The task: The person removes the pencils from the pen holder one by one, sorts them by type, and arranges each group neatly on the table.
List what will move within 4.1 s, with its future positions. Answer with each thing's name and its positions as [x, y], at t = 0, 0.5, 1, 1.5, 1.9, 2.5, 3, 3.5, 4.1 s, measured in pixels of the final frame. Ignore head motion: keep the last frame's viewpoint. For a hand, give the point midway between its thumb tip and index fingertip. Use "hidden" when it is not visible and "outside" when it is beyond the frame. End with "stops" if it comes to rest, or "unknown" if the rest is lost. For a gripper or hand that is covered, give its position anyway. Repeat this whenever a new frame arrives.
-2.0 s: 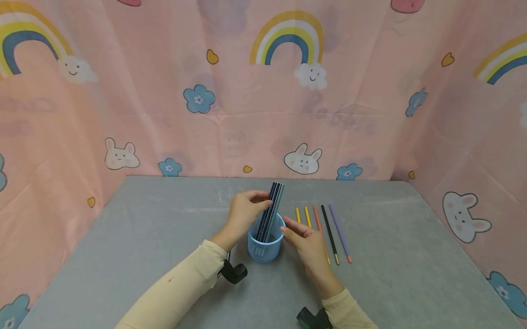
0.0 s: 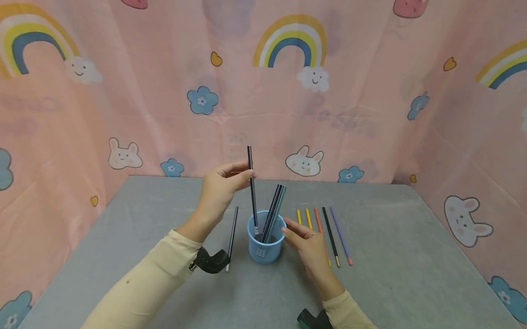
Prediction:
dark blue striped pencil: [253, 189] [248, 197] [234, 205] [228, 211] [226, 216] [222, 229] [220, 233] stops
left hand: [260, 168] [252, 173] [241, 180] [235, 186] [233, 191] [233, 205] [233, 210] [233, 213] [234, 216]

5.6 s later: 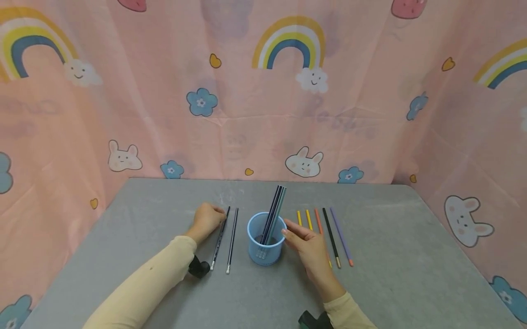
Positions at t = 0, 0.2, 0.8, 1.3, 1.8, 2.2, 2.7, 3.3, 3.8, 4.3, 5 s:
black and silver striped pencil: [270, 215] [270, 215] [270, 215] [270, 215] [270, 215] [270, 215] [270, 215] [270, 215] [267, 213] [263, 203] [251, 192]
left hand: [233, 215] [236, 207] [254, 198] [265, 197] [273, 200] [277, 200] [281, 200] [283, 200] [279, 194] [273, 180] [258, 169]

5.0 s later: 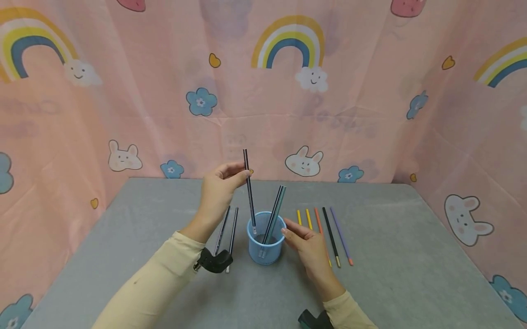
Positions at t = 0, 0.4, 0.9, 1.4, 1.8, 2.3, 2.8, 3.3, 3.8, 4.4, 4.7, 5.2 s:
black and silver striped pencil: [250, 192] [241, 192] [231, 201] [229, 212] [223, 217] [216, 219] [212, 226] [210, 233] stops
left hand: [257, 168] [247, 168] [240, 176] [241, 188] [236, 191] [229, 194] [227, 203] [225, 210] stops

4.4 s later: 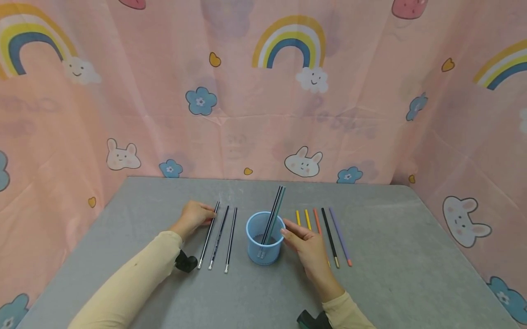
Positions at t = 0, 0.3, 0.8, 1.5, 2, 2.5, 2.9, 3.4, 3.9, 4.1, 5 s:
left hand: [224, 213] [224, 214] [224, 214] [225, 214] [224, 215] [236, 199] [255, 200] [266, 199] [274, 199] [277, 199] [284, 197]

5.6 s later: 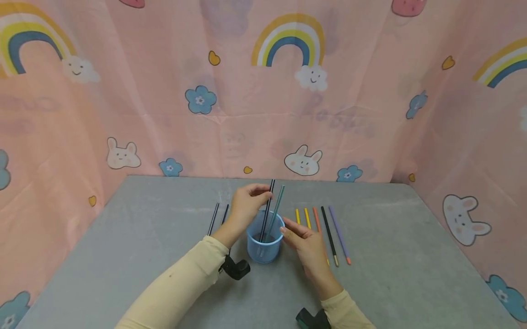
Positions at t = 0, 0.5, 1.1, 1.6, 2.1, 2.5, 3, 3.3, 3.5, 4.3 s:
black and silver striped pencil: [267, 211] [262, 203] [252, 191] [242, 193] [231, 203] [221, 210] [212, 218] [207, 221] [204, 222] [198, 224]
left hand: [279, 190] [272, 176] [260, 162] [250, 164] [242, 172] [235, 179] [227, 188] [224, 191] [220, 192] [214, 196]

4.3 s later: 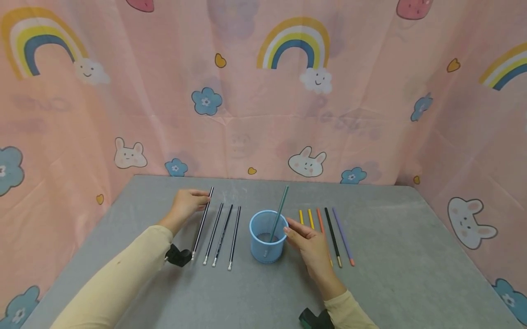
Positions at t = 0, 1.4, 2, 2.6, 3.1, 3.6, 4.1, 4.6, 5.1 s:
left hand: [218, 196] [221, 208] [220, 209] [220, 205] [246, 195] [268, 197] [280, 200] [283, 201] [286, 204]

